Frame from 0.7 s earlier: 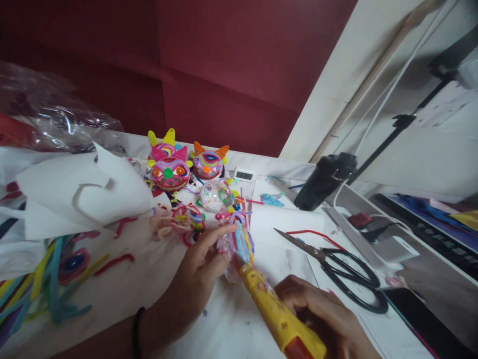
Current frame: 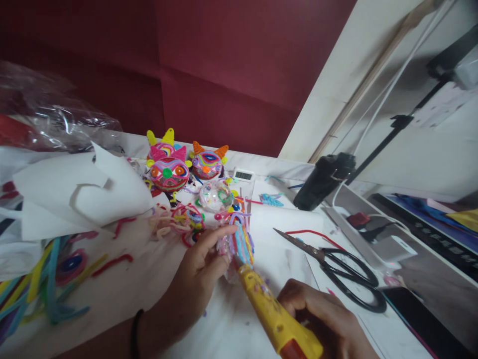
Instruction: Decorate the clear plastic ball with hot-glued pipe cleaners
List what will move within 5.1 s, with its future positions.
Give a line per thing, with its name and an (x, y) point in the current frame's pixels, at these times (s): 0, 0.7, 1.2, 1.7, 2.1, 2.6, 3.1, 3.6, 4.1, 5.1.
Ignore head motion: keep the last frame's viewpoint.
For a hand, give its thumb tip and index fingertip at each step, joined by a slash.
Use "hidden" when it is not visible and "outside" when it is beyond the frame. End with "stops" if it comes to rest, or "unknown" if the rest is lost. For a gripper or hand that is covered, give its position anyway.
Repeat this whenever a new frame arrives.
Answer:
plastic ball wrapped in colorful pipe cleaners: (235, 248) (235, 249) (235, 250) (235, 251) (235, 253) (236, 256) (236, 259) (240, 260) (242, 266) (251, 273)
yellow hot glue gun: (279, 322) (280, 325) (282, 329) (282, 333) (269, 343) (260, 347) (269, 346) stops
right hand: (283, 341)/(295, 336) (280, 344)/(292, 336) (283, 353)/(292, 334) outside/(294, 343) outside outside (266, 269)/(244, 255) (249, 251)/(230, 243) (258, 259)/(239, 251) (256, 246)/(248, 249)

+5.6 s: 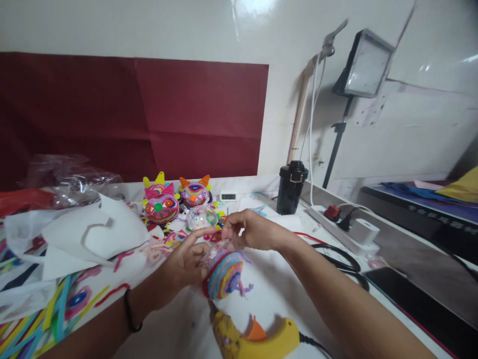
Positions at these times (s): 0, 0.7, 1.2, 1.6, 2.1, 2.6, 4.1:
left hand: (213, 268)/(215, 232) (214, 273)/(218, 236) (213, 272)/(219, 238) (216, 273)/(218, 238) (215, 274)/(218, 238) (213, 273)/(218, 247) (208, 279)/(215, 266)
right hand: (229, 251)/(225, 242) (235, 261)/(222, 238) (230, 259)/(221, 237) (232, 260)/(221, 238) (229, 259)/(223, 240) stops

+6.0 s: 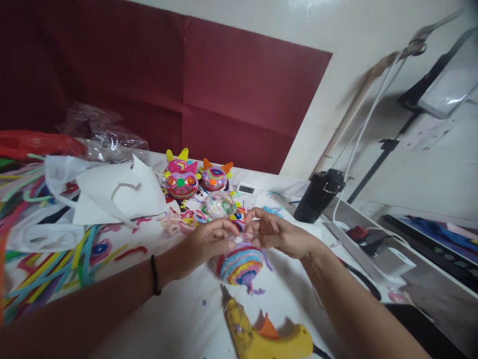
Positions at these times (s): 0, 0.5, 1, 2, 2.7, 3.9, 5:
plastic ball wrapped in colorful pipe cleaners: (240, 261) (240, 262) (238, 258) (236, 261) (232, 259) (232, 259) (219, 225)
yellow hot glue gun: (264, 339) (264, 339) (264, 339) (264, 339) (264, 339) (264, 339) (268, 319)
left hand: (237, 243)/(238, 238) (239, 248)/(236, 235) (232, 227)/(233, 228) unknown
right hand: (254, 247)/(248, 225) (252, 248)/(247, 225) (252, 249)/(247, 222) (255, 264)/(241, 223) (257, 252)/(256, 253) (269, 242)/(262, 247) (299, 350)/(279, 318)

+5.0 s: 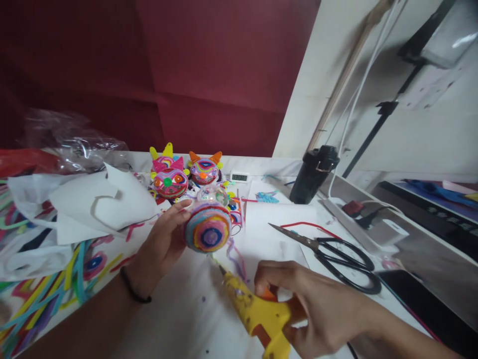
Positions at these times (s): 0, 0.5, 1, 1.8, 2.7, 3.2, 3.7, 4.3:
plastic ball wrapped in colorful pipe cleaners: (208, 226) (215, 237) (216, 239) (219, 236) (218, 235) (216, 235) (215, 236) (217, 239)
yellow hot glue gun: (262, 314) (261, 283) (262, 275) (260, 276) (262, 268) (265, 261) (269, 254) hidden
left hand: (195, 213)/(193, 203) (209, 225)/(201, 212) (211, 229)/(204, 216) (210, 229)/(203, 214) stops
right hand: (292, 339)/(272, 312) (266, 310)/(262, 286) (266, 311)/(259, 278) (272, 305)/(263, 289) (274, 309)/(271, 289) (279, 298)/(268, 277) (294, 280)/(270, 266) unknown

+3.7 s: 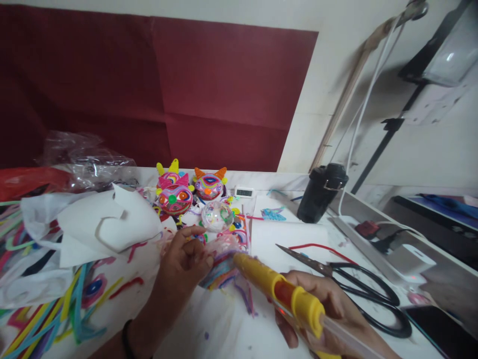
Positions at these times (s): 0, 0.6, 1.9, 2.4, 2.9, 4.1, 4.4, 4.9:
yellow hot glue gun: (280, 291) hidden (285, 278) (286, 274) (287, 274) (281, 288) (284, 286) (284, 281)

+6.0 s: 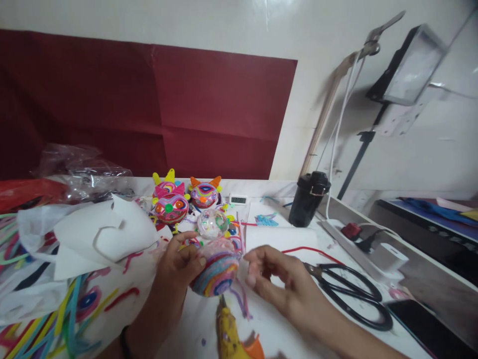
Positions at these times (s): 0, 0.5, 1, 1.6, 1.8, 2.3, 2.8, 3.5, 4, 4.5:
plastic ball wrapped in colorful pipe cleaners: (214, 269) (217, 275) (220, 278) (224, 280) (225, 281) (229, 291) (233, 295) (235, 294) (253, 274) (260, 282)
left hand: (209, 255)/(196, 239) (215, 259)/(200, 239) (216, 261)/(203, 241) (219, 264)/(203, 240) (220, 266)/(205, 240) (218, 274)/(206, 242) (221, 275)/(211, 245) (216, 263)/(218, 253) (224, 259)/(225, 247) (262, 277)/(252, 271)
right hand: (245, 277)/(250, 281) (240, 262)/(245, 273) (242, 261)/(247, 268) (243, 267)/(245, 268) (241, 270)/(250, 265) (250, 285)/(241, 250) (253, 287)/(249, 252) (255, 281)/(251, 249) (264, 272)/(264, 237) (264, 283)/(260, 247)

